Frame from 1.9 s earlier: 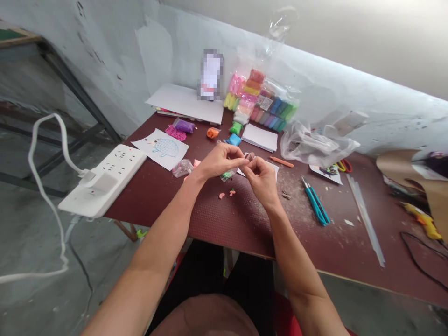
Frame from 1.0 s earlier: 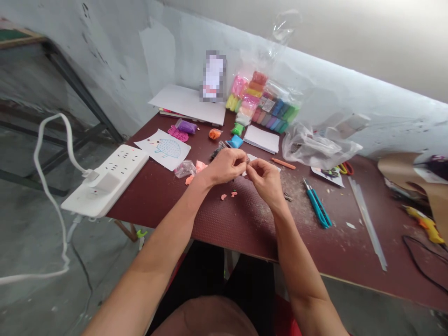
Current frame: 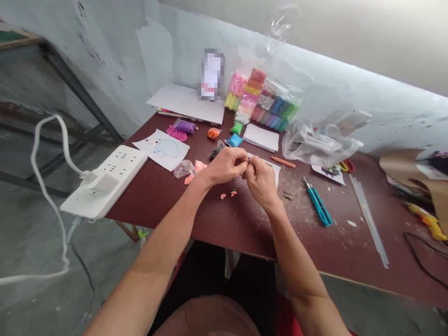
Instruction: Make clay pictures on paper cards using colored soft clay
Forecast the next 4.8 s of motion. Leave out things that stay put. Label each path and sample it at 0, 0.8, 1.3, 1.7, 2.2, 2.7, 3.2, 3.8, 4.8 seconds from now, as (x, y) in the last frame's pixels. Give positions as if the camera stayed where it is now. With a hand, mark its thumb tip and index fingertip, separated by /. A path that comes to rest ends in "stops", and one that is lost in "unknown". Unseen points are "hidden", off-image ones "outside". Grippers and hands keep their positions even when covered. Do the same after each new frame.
left hand: (244, 164)/(239, 168) (244, 163)/(241, 168) (245, 159)/(243, 165) (247, 158)/(245, 165) (251, 162)/(250, 164) (242, 162)/(246, 149) (243, 163)/(247, 154) (248, 165)/(251, 154) (248, 171)/(259, 151)
right hand: (248, 165)/(249, 173) (249, 164)/(254, 172) (252, 161)/(258, 167) (248, 163)/(245, 161) (249, 162)/(247, 165) (271, 160)/(268, 156) (256, 162)/(255, 166) (254, 161)/(256, 167) (254, 164)/(253, 168)

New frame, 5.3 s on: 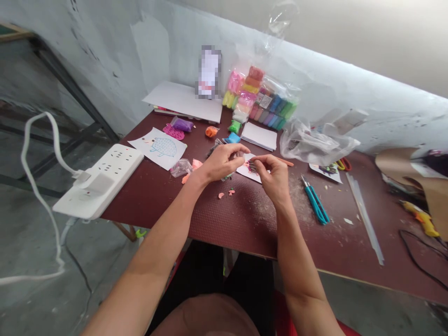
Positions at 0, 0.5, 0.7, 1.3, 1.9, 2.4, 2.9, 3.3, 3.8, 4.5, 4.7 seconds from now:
brown clay in plastic bag: (237, 156) (237, 159) (238, 163) hidden hidden hidden hidden hidden (225, 185) stops
left hand: (242, 159)/(249, 155) (244, 164)/(248, 160) (239, 166)/(245, 162) (235, 173)/(235, 171) (235, 172)/(235, 170) (235, 173)/(236, 171) (235, 173)/(236, 171) (235, 173)/(235, 171) (232, 163)/(234, 168) (234, 165)/(235, 165) (234, 165)/(235, 165)
right hand: (254, 161)/(250, 162) (252, 159)/(253, 166) (257, 157)/(252, 159) (252, 161)/(247, 161) (247, 159)/(242, 161) (245, 161)/(241, 163) (247, 162)/(240, 162) (276, 159)/(271, 160) (281, 171)/(277, 170) (278, 167)/(276, 169) (279, 166)/(277, 167)

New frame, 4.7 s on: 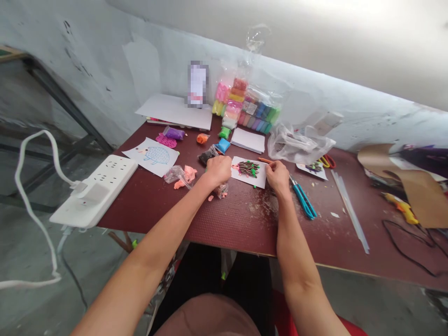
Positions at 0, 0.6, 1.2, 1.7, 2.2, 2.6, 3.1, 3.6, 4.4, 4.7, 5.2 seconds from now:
paper card with clay hedgehog picture: (248, 171) (248, 171) (249, 170) (242, 159) (173, 145) (169, 146) (173, 143) stops
left hand: (225, 168)/(226, 168) (225, 162)/(228, 162) (230, 158)/(233, 159) (221, 144)/(226, 145) (159, 129)/(164, 128) (156, 129)/(159, 128) (157, 130)/(162, 127) (180, 123)/(187, 120) (212, 167)/(216, 168) (220, 173)/(222, 171) (211, 174)/(218, 173)
right hand: (268, 167)/(266, 168) (265, 172)/(266, 167) (265, 172)/(267, 167) (259, 160)/(263, 155) (194, 145)/(197, 134) (186, 148)/(187, 136) (195, 143)/(194, 135) (218, 138)/(213, 138) (211, 197)/(214, 187) (254, 186)/(253, 183) (224, 179)/(221, 179)

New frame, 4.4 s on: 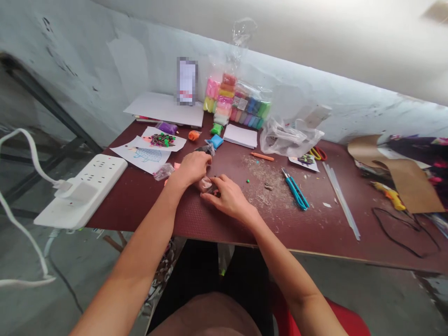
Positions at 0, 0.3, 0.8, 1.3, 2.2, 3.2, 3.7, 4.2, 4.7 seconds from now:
blank white paper card: hidden hidden hidden hidden (239, 132) (235, 131) (238, 171) (239, 174) (240, 180)
left hand: (204, 163)/(209, 164) (213, 168)/(215, 167) (204, 170)/(211, 169) (212, 163)/(217, 163) (187, 149)/(189, 152) (195, 149)/(199, 152) (228, 173)/(229, 175) (225, 178)/(227, 182) (224, 184)/(225, 187)
right hand: (204, 193)/(208, 183) (247, 180)/(247, 177) (217, 175)/(214, 175) (219, 187)/(217, 189) (238, 142)/(237, 142) (241, 135)/(238, 139) (234, 181)/(233, 185) (239, 182)/(239, 186) (254, 177)/(250, 179)

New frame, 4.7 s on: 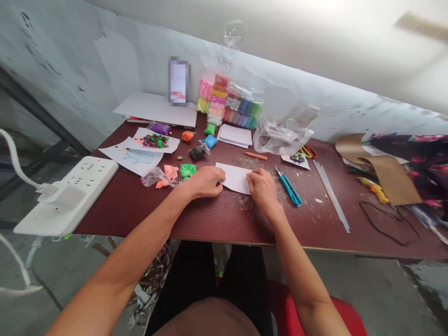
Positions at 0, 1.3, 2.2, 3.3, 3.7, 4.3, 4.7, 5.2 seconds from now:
orange pen: (256, 156) (254, 153) (234, 167) stops
left hand: (219, 183)/(220, 186) (223, 184)/(220, 176) (210, 181)/(214, 173) (213, 181)/(216, 172) stops
right hand: (248, 175)/(244, 177) (248, 154)/(249, 154) (227, 168)/(230, 170) (224, 166)/(226, 170) (223, 167)/(224, 172) stops

